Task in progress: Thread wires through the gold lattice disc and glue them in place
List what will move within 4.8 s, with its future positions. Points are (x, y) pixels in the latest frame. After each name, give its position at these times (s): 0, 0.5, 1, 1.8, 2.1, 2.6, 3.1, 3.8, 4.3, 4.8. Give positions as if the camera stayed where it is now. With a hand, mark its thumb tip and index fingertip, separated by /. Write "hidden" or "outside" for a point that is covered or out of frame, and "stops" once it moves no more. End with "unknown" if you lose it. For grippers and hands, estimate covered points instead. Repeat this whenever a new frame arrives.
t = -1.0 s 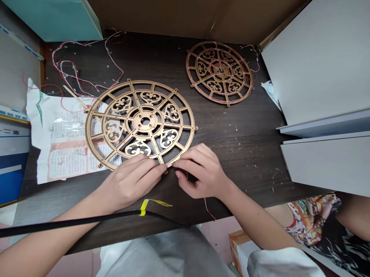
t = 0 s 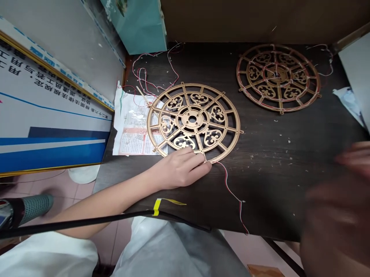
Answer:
gold lattice disc: (193, 122) (196, 124) (194, 123) (212, 122) (207, 123) (198, 117) (196, 114) (193, 113) (193, 115) (193, 116)
red and white wire string: (239, 202) (241, 204) (245, 204) (249, 209) (225, 209) (215, 204) (209, 201) (216, 218) (249, 209) (350, 182)
left hand: (204, 167)/(205, 165) (206, 170)/(207, 168) (202, 173)/(208, 172) (204, 183)/(187, 199) (218, 192)/(217, 175) (206, 166)/(207, 154) (200, 162)/(202, 148) (196, 165)/(197, 149) (195, 164)/(200, 150) (194, 164)/(200, 151)

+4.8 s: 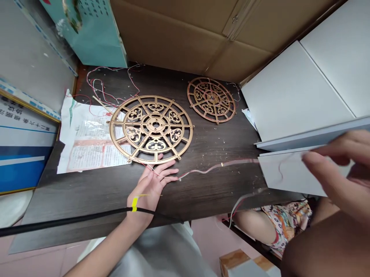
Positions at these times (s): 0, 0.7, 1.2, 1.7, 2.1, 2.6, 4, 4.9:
red and white wire string: (243, 162) (207, 145) (205, 145) (205, 146) (201, 142) (200, 138) (198, 140) (201, 138)
left hand: (156, 167)/(163, 156) (159, 168)/(161, 157) (158, 170)/(158, 158) (158, 172)/(158, 161) (162, 174)/(158, 161) (169, 170)/(161, 165) (171, 165)/(160, 165) (174, 169)/(165, 161)
right hand: (295, 141)/(308, 154) (194, 170)/(196, 162) (182, 171)/(180, 171) (181, 170)/(179, 169) (179, 164)/(180, 168) (175, 162)/(176, 166) (175, 164)/(176, 168) (177, 167)/(172, 160)

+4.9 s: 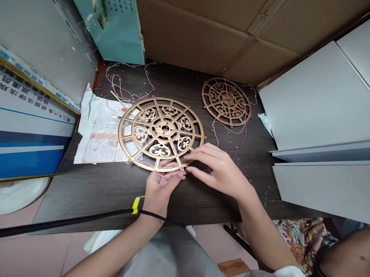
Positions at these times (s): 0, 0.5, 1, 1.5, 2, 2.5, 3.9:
red and white wire string: (217, 141) (217, 143) (216, 145) (217, 144) (214, 142) (213, 140) (210, 143)
left hand: (186, 170)/(175, 161) (185, 168)/(176, 165) (184, 170)/(174, 166) (181, 170)/(170, 166) (174, 169)/(168, 166) (174, 171)/(171, 164) (180, 173)/(171, 165)
right hand: (189, 169)/(184, 161) (192, 169)/(185, 169) (275, 180)/(274, 182) (268, 198)/(268, 195) (228, 171)/(236, 188) (182, 178)/(178, 175) (179, 173)/(175, 179)

